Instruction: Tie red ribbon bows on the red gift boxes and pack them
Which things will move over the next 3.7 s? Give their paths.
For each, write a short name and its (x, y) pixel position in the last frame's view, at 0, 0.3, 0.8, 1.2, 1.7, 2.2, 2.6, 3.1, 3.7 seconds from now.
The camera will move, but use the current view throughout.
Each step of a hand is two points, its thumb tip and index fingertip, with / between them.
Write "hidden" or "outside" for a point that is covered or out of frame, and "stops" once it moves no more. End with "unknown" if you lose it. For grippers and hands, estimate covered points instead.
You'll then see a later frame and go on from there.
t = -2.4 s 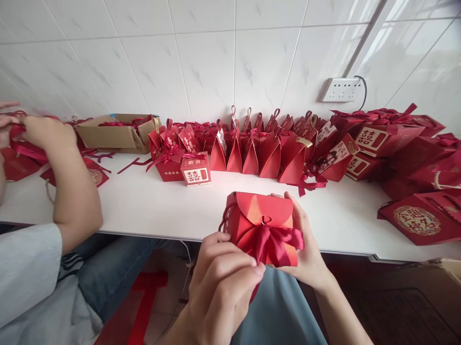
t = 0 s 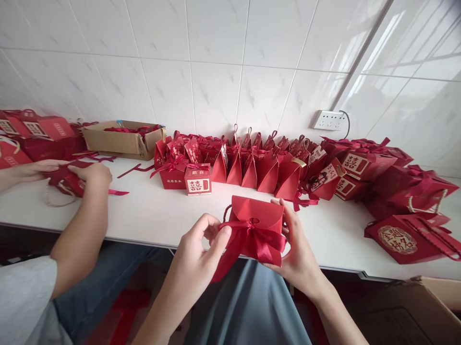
red gift box with ribbon bow and cord handles: (255, 231) (255, 231) (254, 234) (256, 235) (264, 240) (265, 242) (266, 244) (271, 245) (318, 237)
left hand: (228, 225)/(221, 240) (223, 223)/(226, 223) (231, 226)/(229, 221) (259, 263)/(280, 258) (280, 287)/(296, 280) (294, 291)/(309, 293) (294, 289)/(309, 295) (280, 285)/(300, 292) (252, 234)/(250, 225)
right hand: (254, 251)/(280, 199) (254, 253)/(279, 200) (252, 256)/(278, 202) (254, 257)/(284, 204) (268, 254)/(295, 209) (271, 253)/(299, 208) (265, 261)/(298, 211) (273, 263)/(303, 213) (312, 258)/(356, 209)

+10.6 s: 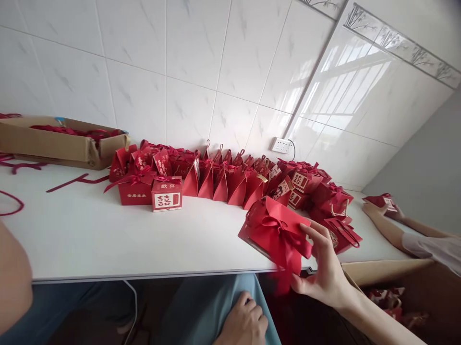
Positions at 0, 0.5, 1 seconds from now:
red gift box with ribbon bow and cord handles: (277, 233) (360, 249) (442, 333)
left hand: (266, 322)/(259, 326) (260, 324)/(261, 331) (270, 313)/(277, 332)
right hand: (288, 265)/(300, 222) (368, 280)/(397, 245) outside

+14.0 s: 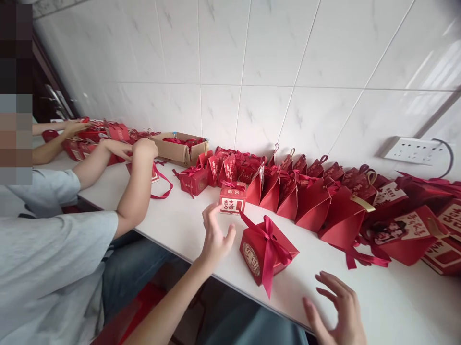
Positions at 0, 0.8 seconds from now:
red gift box with bow and round gold emblem: (267, 253) (289, 259)
left hand: (229, 223)/(223, 207) (231, 204)/(215, 185)
right hand: (308, 294)/(318, 273) (294, 273)/(333, 252)

